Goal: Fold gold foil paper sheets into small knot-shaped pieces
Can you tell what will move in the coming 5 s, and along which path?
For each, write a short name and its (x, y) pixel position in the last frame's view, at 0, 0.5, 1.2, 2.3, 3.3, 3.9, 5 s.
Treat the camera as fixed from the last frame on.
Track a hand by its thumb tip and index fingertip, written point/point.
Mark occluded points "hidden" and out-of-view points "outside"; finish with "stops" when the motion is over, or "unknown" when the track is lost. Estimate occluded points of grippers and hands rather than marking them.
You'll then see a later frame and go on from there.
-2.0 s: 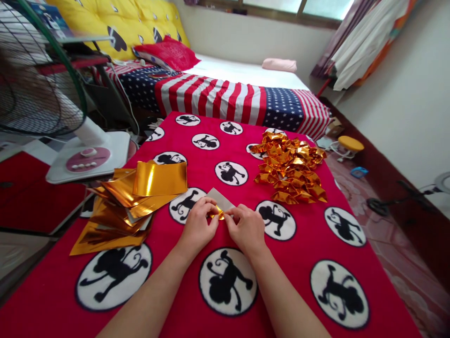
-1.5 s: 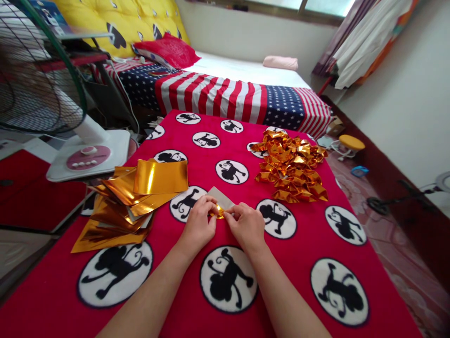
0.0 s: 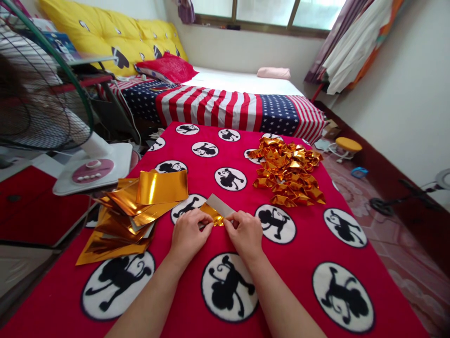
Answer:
gold foil paper sheet: (217, 210) (220, 206) (225, 206) stops
left hand: (211, 223)/(211, 224) (217, 216)/(223, 220) (222, 218)/(228, 221) (222, 222)/(225, 225) (224, 223)/(225, 226) (224, 224)/(227, 222) (221, 222)/(227, 223)
right hand: (226, 219)/(227, 223) (234, 217)/(231, 213) (236, 220)/(230, 217) (230, 219)/(229, 214) (229, 217)/(229, 213) (230, 216)/(229, 213) (229, 224)/(225, 220)

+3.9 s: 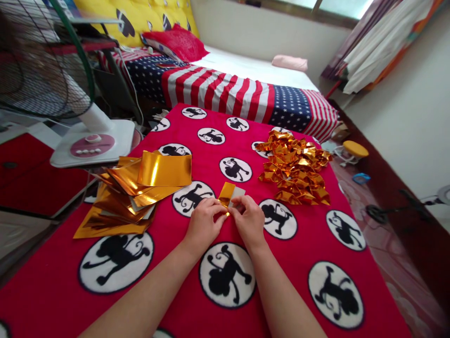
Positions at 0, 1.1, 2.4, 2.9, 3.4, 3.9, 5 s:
left hand: (226, 213)/(229, 213) (223, 212)/(229, 213) (222, 211)/(227, 212) (224, 211)/(227, 215) (225, 211)/(228, 215) (225, 210)/(229, 211) (221, 212)/(225, 204)
right hand: (233, 206)/(232, 203) (231, 214)/(227, 210) (231, 210)/(228, 210) (230, 206)/(232, 209) (232, 201)/(228, 199) (217, 211)/(212, 194) (232, 192)/(231, 188)

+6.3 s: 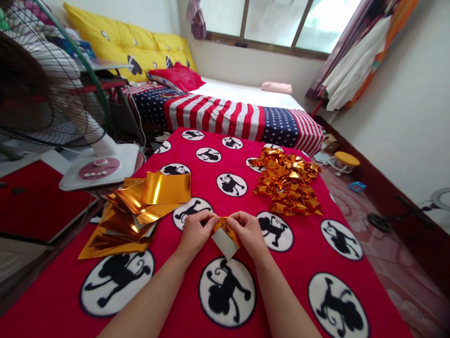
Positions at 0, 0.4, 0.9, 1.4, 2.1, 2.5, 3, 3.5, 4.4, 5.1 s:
gold foil paper sheet: (225, 236) (224, 230) (218, 223) (209, 221) (220, 230) (219, 226) stops
left hand: (218, 216)/(219, 222) (214, 213)/(215, 218) (206, 207)/(207, 211) (210, 201)/(204, 210) (220, 224)/(222, 226) (217, 239)/(216, 240) (215, 240)/(215, 244) (214, 238)/(213, 243) (214, 238)/(215, 237) (216, 238)/(218, 237)
right hand: (227, 219)/(228, 223) (228, 218)/(228, 224) (234, 214)/(230, 215) (235, 223)/(222, 213) (226, 238)/(216, 241) (224, 236)/(221, 235) (224, 235)/(225, 241) stops

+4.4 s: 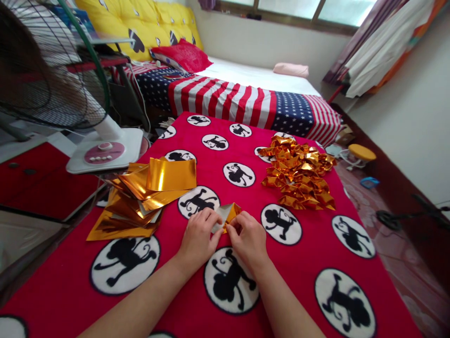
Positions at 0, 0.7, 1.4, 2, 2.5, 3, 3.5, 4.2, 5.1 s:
gold foil paper sheet: (229, 215) (227, 215) (220, 212) (220, 210) (221, 210) (219, 210) (224, 203) stops
left hand: (220, 228)/(221, 226) (222, 228)/(224, 227) (214, 223)/(225, 225) (211, 225)/(223, 229) (209, 221)/(220, 220) (210, 219)/(221, 208) (223, 218)/(225, 219) (222, 213)/(221, 215) (222, 211)/(224, 210)
right hand: (231, 225)/(233, 231) (230, 223)/(233, 229) (226, 212)/(226, 217) (229, 217)/(225, 217) (230, 220)/(225, 223) (231, 220)/(225, 223) (232, 216)/(227, 216) stops

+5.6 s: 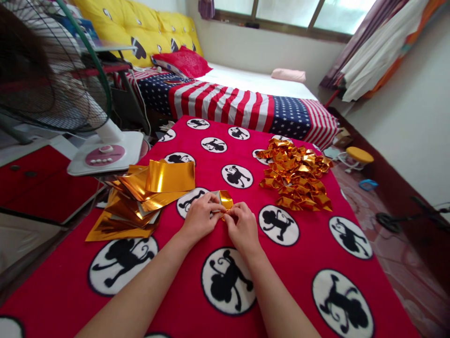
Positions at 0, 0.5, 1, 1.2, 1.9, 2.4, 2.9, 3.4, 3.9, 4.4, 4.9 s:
gold foil paper sheet: (224, 202) (223, 202) (221, 204) (222, 205) (224, 207) (227, 208) (228, 209) (229, 209) (232, 208) stops
left hand: (220, 212)/(227, 211) (217, 209)/(227, 211) (199, 202)/(209, 202) (207, 202)/(212, 204) (215, 204)/(222, 190) (216, 212)/(225, 209) (219, 212)/(226, 212) (219, 215)/(228, 214) (224, 210)/(226, 212) (225, 204)/(226, 203) (226, 203)/(226, 204)
right hand: (227, 214)/(226, 217) (227, 216)/(225, 217) (229, 217)/(229, 217) (234, 215)/(232, 216) (237, 214)/(232, 214) (240, 212)/(235, 215) (236, 215)/(234, 216) (239, 215)/(234, 216) (239, 214)/(237, 217) (242, 210)/(241, 210) (242, 211)/(242, 211)

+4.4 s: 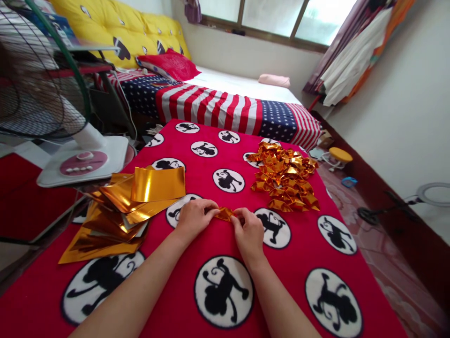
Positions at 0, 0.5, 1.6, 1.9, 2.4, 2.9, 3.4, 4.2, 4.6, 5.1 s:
gold foil paper sheet: (224, 214) (225, 214) (226, 214) (226, 217) (222, 211) (221, 211) (221, 207) (224, 207) (228, 206) (223, 205)
left hand: (217, 210)/(218, 209) (218, 209)/(218, 210) (219, 213)/(220, 211) (221, 214)/(224, 214) (220, 209)/(222, 209) (219, 209)/(221, 210) (214, 205)/(213, 210) (211, 200)/(210, 200) (216, 208)/(221, 200) (213, 203)/(213, 201)
right hand: (235, 216)/(234, 215) (235, 216)/(235, 216) (232, 216)/(230, 216) (233, 217)/(230, 220) (228, 216)/(228, 218) (222, 214)/(225, 220) (231, 210)/(228, 217) (240, 208)/(242, 222) (242, 208)/(247, 222) (238, 209)/(237, 204)

